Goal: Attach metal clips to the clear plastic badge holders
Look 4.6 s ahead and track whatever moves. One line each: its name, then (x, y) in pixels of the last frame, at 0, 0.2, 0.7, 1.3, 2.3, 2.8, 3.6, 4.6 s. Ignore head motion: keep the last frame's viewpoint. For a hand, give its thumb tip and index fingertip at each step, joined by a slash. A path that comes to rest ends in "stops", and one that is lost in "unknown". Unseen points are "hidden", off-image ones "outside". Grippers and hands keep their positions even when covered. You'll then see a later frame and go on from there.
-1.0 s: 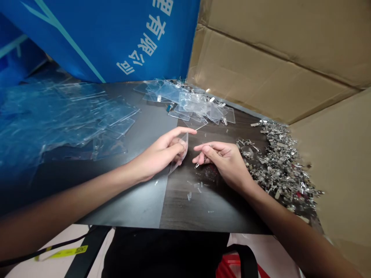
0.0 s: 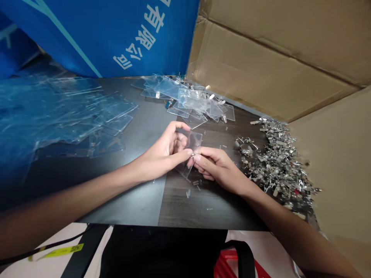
clear plastic badge holder: (188, 153) (186, 151) (183, 145) (183, 143) (184, 142) (188, 150) (180, 140) (181, 155)
small metal clip: (194, 156) (193, 153) (196, 154) (197, 154) (201, 157) (202, 158) (201, 155) (203, 160)
left hand: (196, 153)/(189, 132) (196, 151)/(189, 130) (195, 148)/(187, 123) (193, 152)/(185, 123) (193, 152)/(187, 123) (207, 164)/(186, 115) (205, 157)/(189, 133) (213, 162)/(185, 149)
right hand: (191, 159)/(191, 169) (189, 156)/(194, 166) (194, 157)/(189, 165) (195, 158)/(188, 165) (194, 163)/(192, 166) (201, 162)/(196, 167) (200, 160)/(192, 159) (204, 162)/(198, 168)

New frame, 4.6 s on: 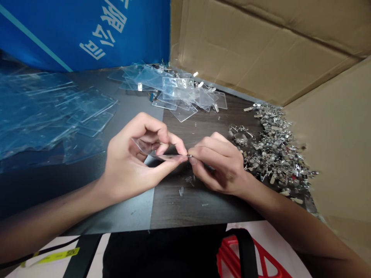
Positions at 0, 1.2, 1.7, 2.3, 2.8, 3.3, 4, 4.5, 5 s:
clear plastic badge holder: (159, 153) (175, 134) (174, 133) (163, 151) (158, 77) (151, 75) hidden hidden hidden
small metal clip: (191, 156) (201, 136) (198, 127) (187, 144) (163, 35) (168, 61) hidden hidden hidden
clear plastic badge holder: hidden hidden hidden hidden hidden hidden (100, 108) (105, 79) (173, 154)
left hand: (199, 158)/(165, 146) (175, 132)/(171, 135) (178, 130)/(172, 126) (183, 151)/(179, 151) (171, 58)/(164, 64) (165, 63)/(164, 60) (114, 113)/(108, 103) (104, 70)/(116, 82) (185, 147)/(174, 139)
right hand: (192, 158)/(185, 166) (197, 135)/(193, 138) (192, 130)/(190, 128) (183, 148)/(177, 145) (204, 122)/(200, 115) (201, 125)/(194, 124) (229, 130)/(226, 129) (236, 123)/(229, 119) (185, 145)/(183, 160)

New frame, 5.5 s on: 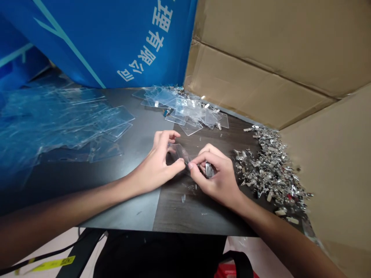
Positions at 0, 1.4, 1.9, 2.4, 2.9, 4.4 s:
small metal clip: (208, 169) (192, 156) (199, 163) (192, 164) (191, 164) (195, 150)
left hand: (183, 160)/(180, 139) (180, 153)/(184, 139) (183, 157)/(183, 142) (183, 158)/(183, 143) (188, 164)/(185, 137) (176, 141)/(174, 143)
right hand: (191, 164)/(192, 171) (189, 158)/(194, 166) (188, 163)/(191, 171) (182, 168)/(187, 174) (188, 168)/(185, 169) (198, 150)/(193, 150)

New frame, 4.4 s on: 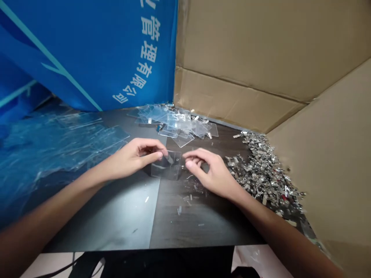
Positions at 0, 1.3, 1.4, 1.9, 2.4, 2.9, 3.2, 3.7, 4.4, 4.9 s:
clear plastic badge holder: hidden hidden (127, 126) (161, 153) (164, 153) (162, 164) (158, 166) (172, 170) (169, 169) (169, 162)
small metal clip: hidden hidden hidden hidden hidden (186, 165) (182, 171) (182, 173) (185, 178) (186, 173)
right hand: (189, 161)/(185, 161) (218, 158)/(219, 161) (217, 163)/(216, 164) (204, 158)/(204, 160) (188, 158)/(188, 160) (184, 165)/(184, 165) (181, 173)/(180, 171) (177, 180)/(182, 173) (176, 186)/(176, 181) (178, 182)/(177, 173)

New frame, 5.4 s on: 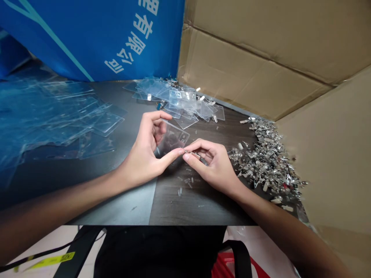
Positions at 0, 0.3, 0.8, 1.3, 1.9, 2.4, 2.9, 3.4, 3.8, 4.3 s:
clear plastic badge holder: (172, 142) (174, 144) (165, 156) hidden hidden hidden hidden hidden hidden hidden
clear plastic badge holder: hidden hidden hidden hidden (109, 120) (108, 124) (149, 127) (169, 142) (167, 147) (170, 147)
small metal clip: hidden hidden hidden hidden hidden hidden (214, 147) (188, 160) (180, 160) (187, 151)
left hand: (186, 152)/(172, 119) (185, 154)/(176, 122) (162, 145)/(158, 150) (140, 89)/(138, 78) (117, 123)/(113, 109) (109, 119)/(106, 120) (148, 122)/(155, 112) (177, 142)/(179, 138) (177, 142)/(182, 129) (179, 146)/(178, 130)
right hand: (182, 157)/(181, 156) (185, 155)/(186, 159) (186, 148)/(183, 147) (213, 129)/(208, 129) (225, 147)/(224, 143) (233, 148)/(224, 148) (219, 137)/(208, 134) (188, 145)/(189, 143) (181, 158)/(187, 149) (183, 148)/(186, 148)

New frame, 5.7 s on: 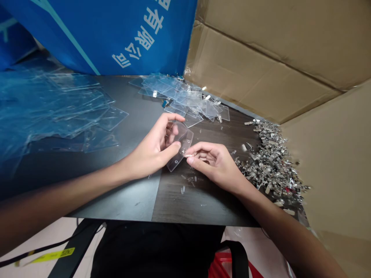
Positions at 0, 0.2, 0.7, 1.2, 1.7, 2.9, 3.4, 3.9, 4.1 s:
clear plastic badge holder: (179, 146) (182, 151) (183, 152) (183, 147) (178, 143) (181, 141) (177, 137) (178, 140) (176, 140)
small metal clip: (190, 155) (188, 157) (189, 159) (196, 155) (196, 154) (200, 147) (200, 144) (201, 143) (198, 143)
left hand: (185, 149)/(185, 123) (187, 154)/(188, 125) (190, 152)/(188, 127) (191, 155)/(187, 122) (191, 154)/(181, 120) (190, 146)/(180, 121) (180, 136)/(175, 117) (179, 137)/(176, 121) (178, 135)/(179, 120)
right hand: (181, 163)/(185, 159) (181, 166)/(183, 158) (183, 166)/(186, 161) (188, 158)/(184, 149) (182, 166)/(186, 148) (191, 151)/(193, 146) (194, 147)/(196, 143) (196, 146)/(199, 141) (192, 148)/(194, 143)

